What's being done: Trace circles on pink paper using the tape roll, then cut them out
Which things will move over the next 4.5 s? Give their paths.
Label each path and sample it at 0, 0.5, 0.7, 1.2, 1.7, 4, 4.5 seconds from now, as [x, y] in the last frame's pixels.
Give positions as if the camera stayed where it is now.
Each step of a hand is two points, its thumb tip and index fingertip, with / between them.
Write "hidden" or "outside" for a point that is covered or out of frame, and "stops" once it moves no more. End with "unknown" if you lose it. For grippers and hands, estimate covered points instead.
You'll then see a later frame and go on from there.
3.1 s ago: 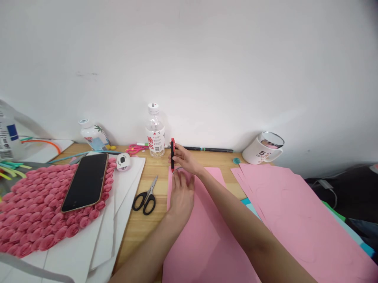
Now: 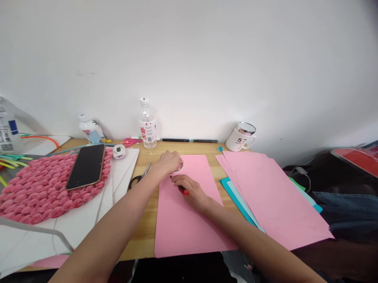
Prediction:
red and black pen: [180, 187] [179, 189] [186, 186] [181, 180] [176, 182] [176, 138] [217, 157]
right hand: [181, 186]/[173, 189] [182, 188]/[173, 190] [189, 187]/[180, 187] [181, 181]/[176, 182] [181, 183]/[172, 185] [173, 140]/[176, 136] [215, 154]/[218, 157]

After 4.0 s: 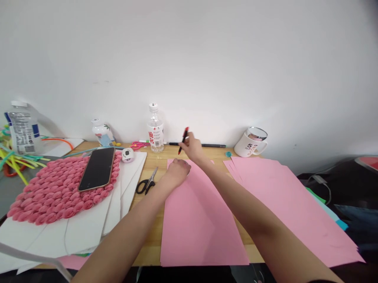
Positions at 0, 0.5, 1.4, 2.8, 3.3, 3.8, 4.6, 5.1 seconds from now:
red and black pen: [183, 141] [226, 162] [228, 161] [200, 145] [196, 146] [210, 145] [231, 158] [230, 163]
thin clear tape roll: hidden [181, 166] [200, 165] stops
right hand: [181, 144]/[183, 140] [223, 159]/[227, 162] [227, 158]/[228, 160] [199, 148]/[199, 137] [197, 149]/[193, 138] [209, 149]/[209, 138] [225, 158]/[234, 156] [224, 164]/[224, 164]

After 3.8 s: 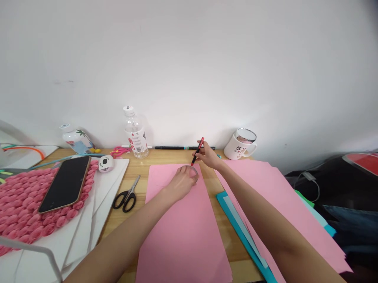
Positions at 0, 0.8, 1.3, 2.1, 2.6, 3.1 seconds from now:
red and black pen: [197, 151] [218, 166] [217, 172] [211, 197] [195, 206] [201, 202]
right hand: [195, 156]/[197, 143] [212, 166]/[222, 163] [210, 173]/[211, 173] [206, 194]/[202, 194] [196, 207]/[186, 201] [203, 202]/[192, 201]

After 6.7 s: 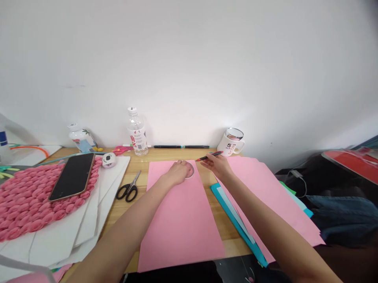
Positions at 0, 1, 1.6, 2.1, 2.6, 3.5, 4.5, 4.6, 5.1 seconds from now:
red and black pen: [209, 156] [209, 187] [202, 186] [187, 181] [184, 182] [184, 182] [161, 168] [158, 169] [149, 172]
thin clear tape roll: [184, 170] [163, 199] [162, 196] stops
left hand: [182, 174]/[188, 175] [151, 209]/[157, 214] [153, 207]/[158, 211] [163, 207]/[169, 207] [168, 205]/[173, 197] [161, 212]/[171, 203] [163, 205]/[172, 193] [163, 207]/[172, 194] [163, 209]/[173, 193]
right hand: [203, 154]/[208, 157] [206, 184]/[211, 186] [200, 181]/[204, 184] [185, 177]/[188, 180] [181, 179]/[185, 181] [182, 179]/[185, 182] [157, 168]/[160, 164] [155, 170]/[157, 165] [147, 175]/[146, 169]

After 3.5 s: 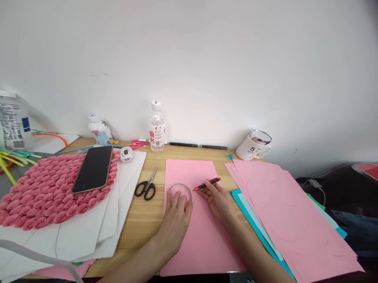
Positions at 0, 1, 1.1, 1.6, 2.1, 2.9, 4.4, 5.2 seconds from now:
red and black pen: [207, 184] [181, 166] [178, 167] [170, 169] [181, 165] [211, 179] [204, 237] [217, 206]
left hand: [182, 213]/[191, 204] [182, 205]/[191, 193] [182, 207]/[191, 194] [182, 209]/[192, 193] [179, 205]/[190, 196] [188, 200]/[192, 199] [188, 203]/[189, 196] [189, 202]/[190, 196]
right hand: [206, 181]/[207, 183] [178, 166]/[180, 162] [175, 168]/[177, 163] [168, 173]/[166, 166] [179, 167]/[180, 162] [208, 179]/[213, 175] [197, 231]/[193, 232] [208, 206]/[207, 204]

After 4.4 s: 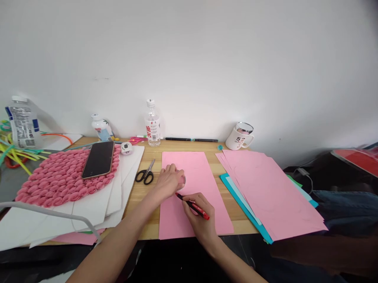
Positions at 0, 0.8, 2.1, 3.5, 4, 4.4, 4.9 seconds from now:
red and black pen: [193, 205] [204, 184] [182, 214] [199, 152] [156, 174] [153, 175] [164, 157]
right hand: [187, 202]/[183, 202] [197, 184]/[196, 184] [182, 208]/[174, 207] [201, 154]/[208, 152] [159, 180]/[156, 176] [158, 178]/[154, 177] [166, 161]/[163, 155]

